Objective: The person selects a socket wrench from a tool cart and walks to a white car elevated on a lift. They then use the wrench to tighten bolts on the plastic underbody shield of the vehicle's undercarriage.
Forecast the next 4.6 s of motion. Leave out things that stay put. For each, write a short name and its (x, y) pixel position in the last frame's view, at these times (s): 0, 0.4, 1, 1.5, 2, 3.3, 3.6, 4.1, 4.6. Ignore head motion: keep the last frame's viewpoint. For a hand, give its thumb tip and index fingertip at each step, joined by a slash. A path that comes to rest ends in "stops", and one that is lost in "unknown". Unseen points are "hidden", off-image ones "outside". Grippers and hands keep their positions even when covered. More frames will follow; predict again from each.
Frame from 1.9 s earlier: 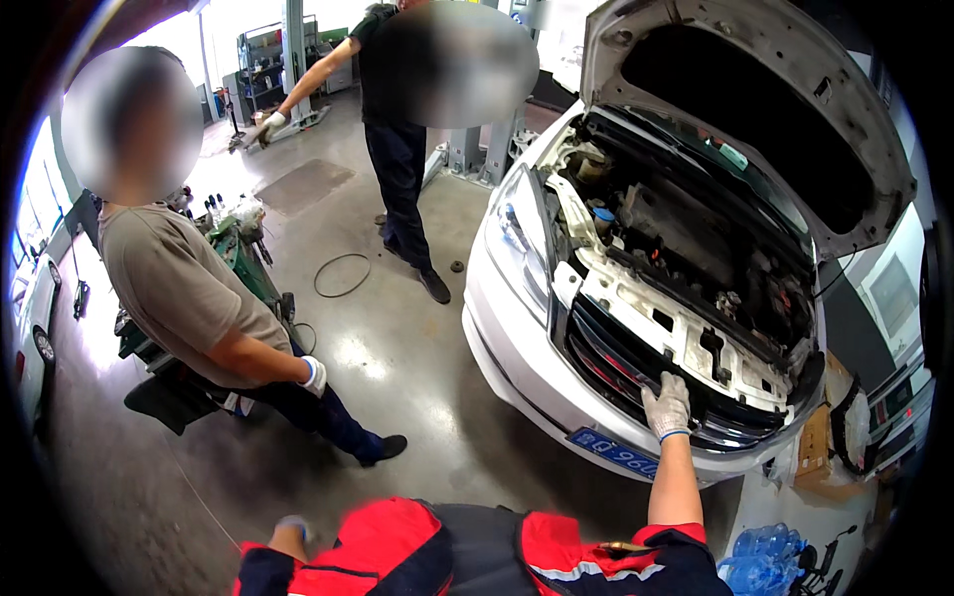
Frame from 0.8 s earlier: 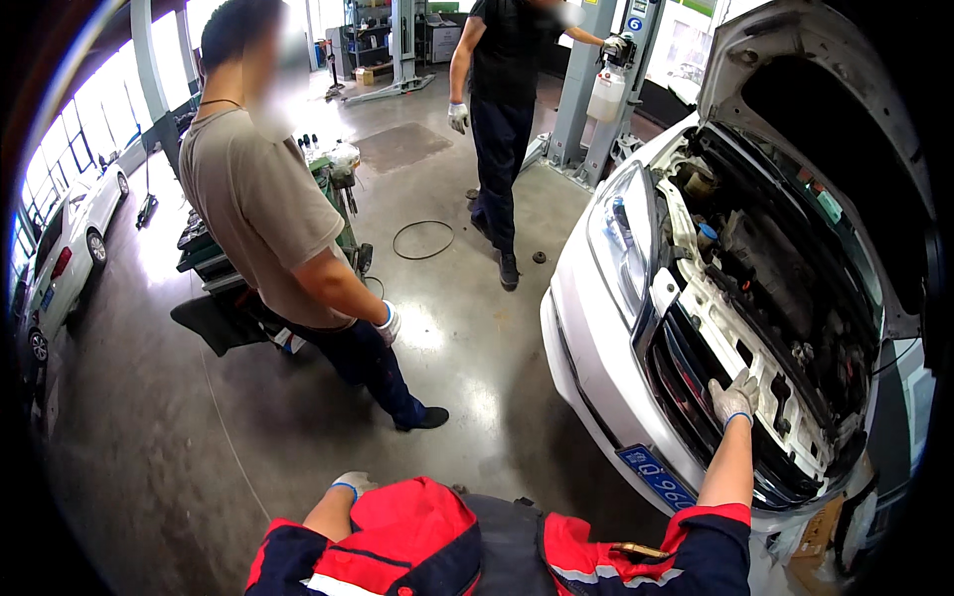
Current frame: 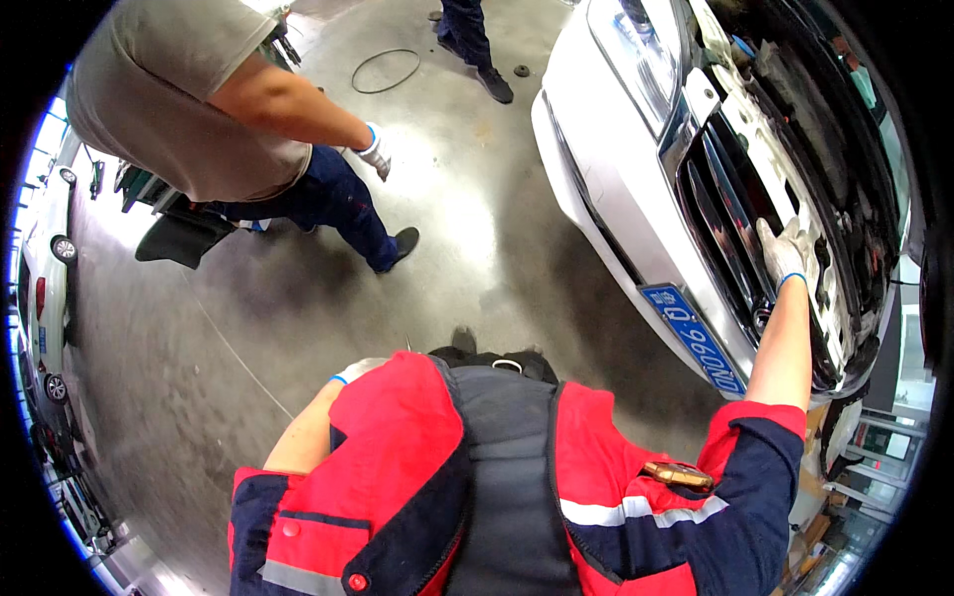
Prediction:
left hand: (402, 380)/(399, 379) (388, 343)/(372, 344) (490, 344)/(470, 354) (471, 309)/(455, 302) (337, 381)/(331, 386) (318, 307)/(316, 321) (304, 305)/(303, 317) (292, 303)/(301, 317) (277, 404)/(288, 413)
right hand: (762, 220)/(798, 213) (762, 223)/(798, 216) (761, 219)/(798, 212) (761, 220)/(799, 214) (763, 223)/(797, 218) (439, 131)/(446, 128) (464, 160)/(477, 161) (371, 128)/(383, 127) (232, 261)/(247, 251)

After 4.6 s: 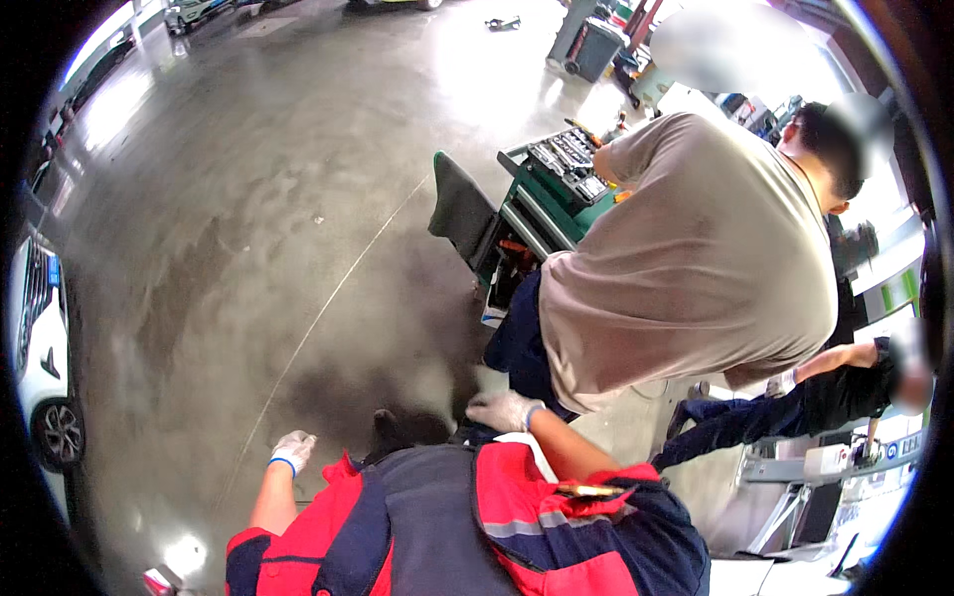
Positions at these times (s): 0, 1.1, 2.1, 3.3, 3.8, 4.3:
ratchet wrench with dark grip: hidden hidden (570, 218) (599, 207) (566, 173) (580, 206)
black-handled socket driver: hidden (546, 195) (546, 195) (556, 193) (538, 194) (570, 233)
left hand: (315, 441)/(307, 444) (450, 144)/(454, 140) (580, 216)/(582, 209) (574, 162)/(579, 159) (563, 148)/(570, 159) (569, 146)/(577, 156)
right hand: (473, 411)/(481, 407) (585, 154)/(583, 148) (577, 215)/(568, 220) (600, 197)/(596, 217) (566, 167)/(562, 176) (607, 209)/(599, 212)

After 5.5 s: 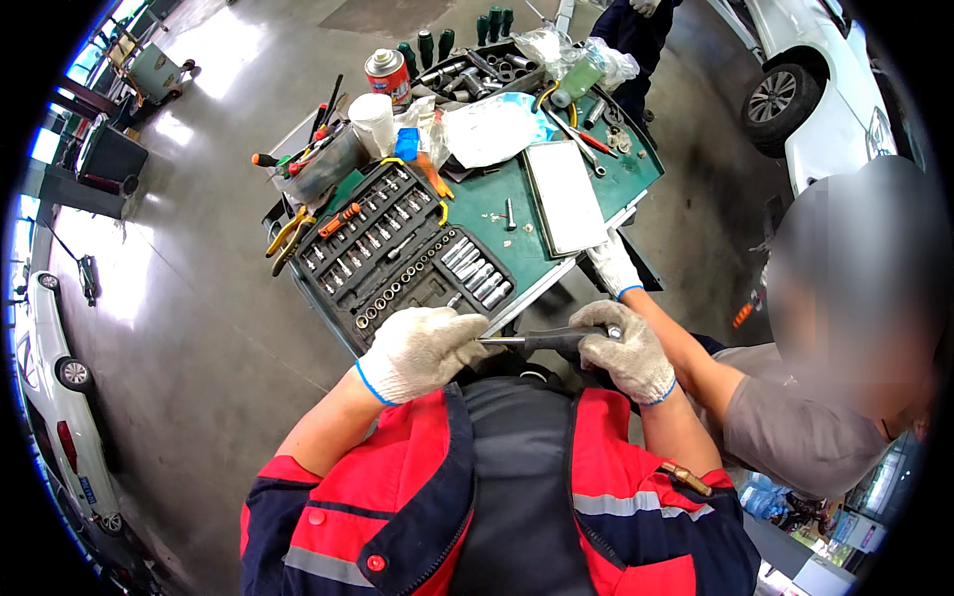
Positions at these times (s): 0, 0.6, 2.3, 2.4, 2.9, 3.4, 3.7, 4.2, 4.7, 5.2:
ratchet wrench with dark grip: (613, 335) (631, 376) (621, 371) (620, 371) (628, 377) (634, 384) (660, 393) (680, 427) (722, 452) (741, 452)
black-handled socket driver: (549, 340) (567, 373) (602, 310) (602, 310) (607, 329) (613, 343) (620, 371) (672, 405) (703, 437) (728, 430)
chrome extension bar: hidden hidden (522, 268) (522, 268) (507, 299) (504, 314) (510, 339) (591, 369) (647, 405) (678, 382)
deep chrome socket: (468, 264) (468, 264) (466, 274) (461, 278) (452, 287) (445, 302) (454, 316) (546, 344) (623, 391) (653, 355)
left hand: (476, 350)/(482, 327) (495, 383)/(495, 363) (457, 290)/(451, 279) (456, 293)/(448, 280) (440, 299)/(446, 287) (432, 312)/(440, 297) (440, 318)/(449, 308) (533, 345)/(538, 341) (631, 394)/(624, 381) (665, 380)/(651, 360)
right hand: (581, 344)/(575, 324) (599, 386)/(599, 357) (639, 325)/(631, 316) (639, 326)/(631, 316) (646, 338)/(635, 324) (658, 357)/(641, 336) (654, 390)/(651, 360) (688, 422)/(686, 399) (708, 453)/(710, 429) (728, 454)/(732, 431)

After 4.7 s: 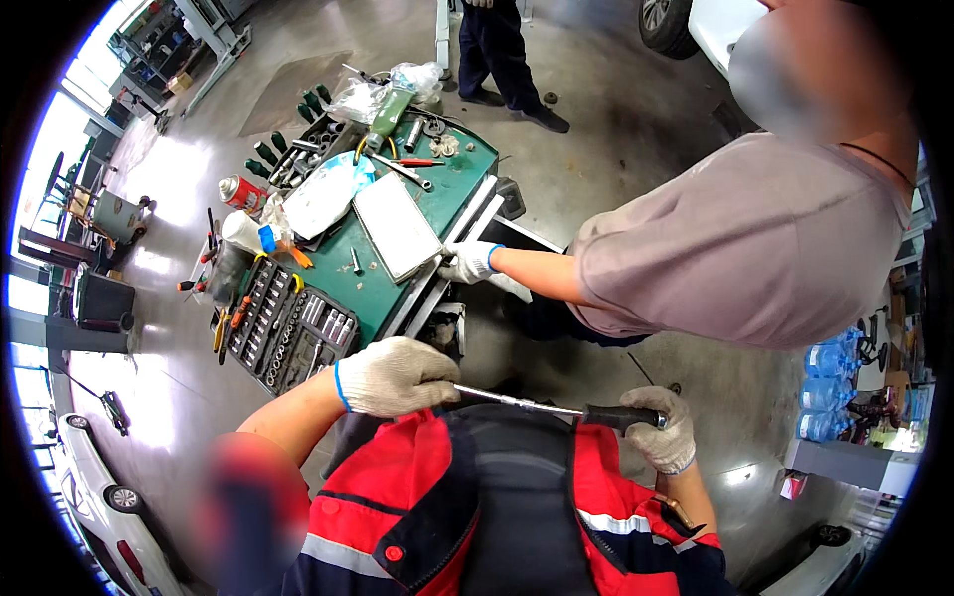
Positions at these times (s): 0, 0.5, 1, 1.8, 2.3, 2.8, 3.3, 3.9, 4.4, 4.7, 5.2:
ratchet wrench with dark grip: (650, 423) (670, 419) (657, 398) (628, 425) (623, 421) (623, 415) (616, 417) (644, 407) (727, 454) (730, 484) (677, 553)
black-handled socket driver: (595, 414) (619, 400) (622, 377) (642, 396) (636, 390) (635, 384) (639, 386) (645, 363) (714, 420) (721, 458) (675, 524)
chrome extension bar: (489, 395) (512, 363) (522, 339) (580, 329) (571, 324) (572, 317) (580, 317) (578, 305) (672, 384) (689, 424) (654, 498)
deep chrome socket: (450, 386) (464, 343) (502, 320) (547, 292) (537, 287) (539, 280) (549, 279) (551, 282) hidden hidden hidden
left hand: (451, 388)/(450, 376) (476, 365)/(466, 348) (483, 320)/(493, 321) (440, 132)/(433, 132) (442, 134)/(435, 133) (479, 149)/(468, 145) (434, 125)/(436, 131) (557, 253)/(560, 269) (650, 349)/(646, 362) (677, 393)/(670, 405) (647, 468)/(639, 473)
right hand: (623, 430)/(626, 399) (643, 427)/(653, 395) (642, 409)/(648, 386) (678, 425)/(667, 405) (673, 417)/(662, 399) (672, 411)/(661, 392) (676, 411)/(660, 392) (668, 389)/(667, 370) (731, 439)/(733, 423) (735, 472)/(738, 455) (685, 543)/(695, 525)

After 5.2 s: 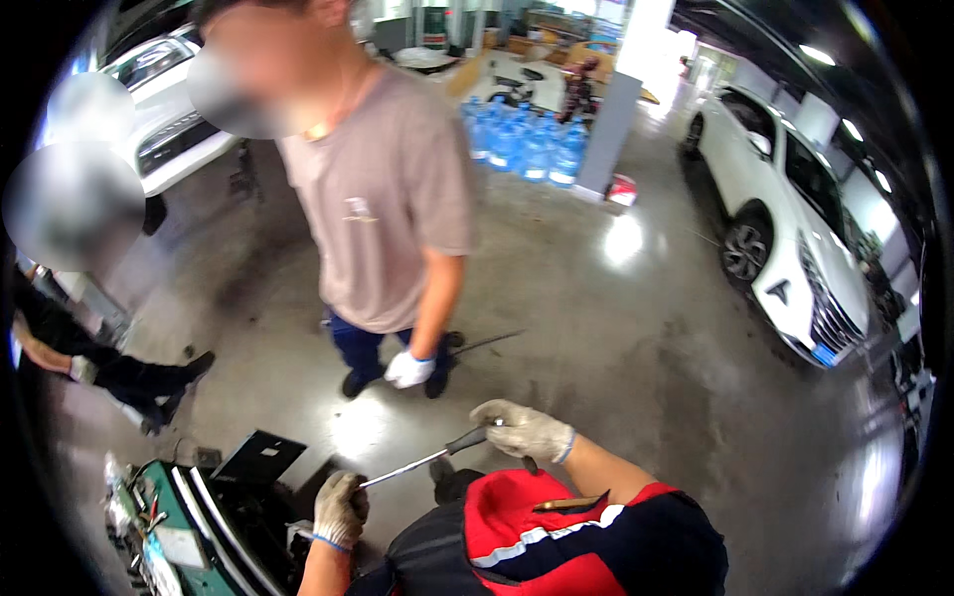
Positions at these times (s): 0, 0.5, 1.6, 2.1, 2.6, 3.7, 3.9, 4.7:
ratchet wrench with dark grip: (507, 441) (519, 465) (466, 279) (384, 231) (335, 187) (329, 178) (318, 171) (283, 175)
black-handled socket driver: (455, 446) (484, 464) (417, 282) (350, 248) (308, 209) (299, 175) (299, 165) (264, 174)
chrome extension bar: (389, 475) (422, 496) (366, 318) (311, 285) (285, 245) (277, 206) (276, 188) (232, 203)
deep chrome socket: hidden hidden hidden hidden hidden hidden (256, 204) (212, 218)
left hand: (353, 475)/(360, 482) (382, 497)/(390, 503) (338, 324)/(348, 332) (292, 301)/(302, 306) (268, 267)/(276, 267) (260, 198)/(258, 210) (244, 159)/(230, 165) (221, 133)/(218, 129)
right hand: (489, 434)/(475, 414) (518, 452)/(501, 427) (441, 265)/(431, 264) (367, 225)/(357, 223) (317, 188)/(308, 195) (314, 172)/(306, 180) (306, 149)/(298, 156) (273, 157)/(268, 166)

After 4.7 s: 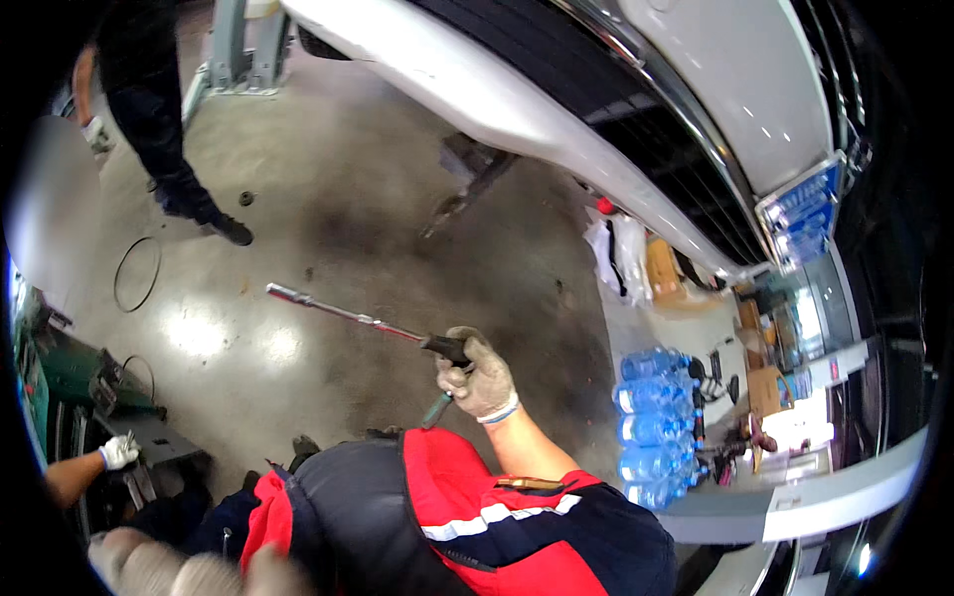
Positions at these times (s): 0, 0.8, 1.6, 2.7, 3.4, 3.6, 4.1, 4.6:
ratchet wrench with dark grip: (443, 402) hidden (467, 366) (445, 406) stops
black-handled socket driver: (432, 343) (448, 329) (455, 329) (410, 368) (417, 375) stops
chrome extension bar: (341, 313) (366, 300) (376, 293) (319, 387) (324, 391) stops
deep chrome socket: (288, 294) (311, 284) (329, 274) (271, 399) stops
small metal bolts with washers: hidden hidden hidden (242, 455) (248, 436) (244, 437) (252, 445) (241, 445)
left hand: (328, 567)/(328, 549) (458, 567)/(453, 557) (378, 458)/(352, 449) (222, 435)/(233, 414) (229, 415)/(239, 390) (223, 420)/(236, 389) (231, 424)/(241, 389) (224, 426)/(229, 388)
right hand: (475, 341)/(453, 335) (488, 330)/(468, 324) (492, 333)/(472, 327) (458, 355)/(441, 344) (458, 360)/(446, 350) stops

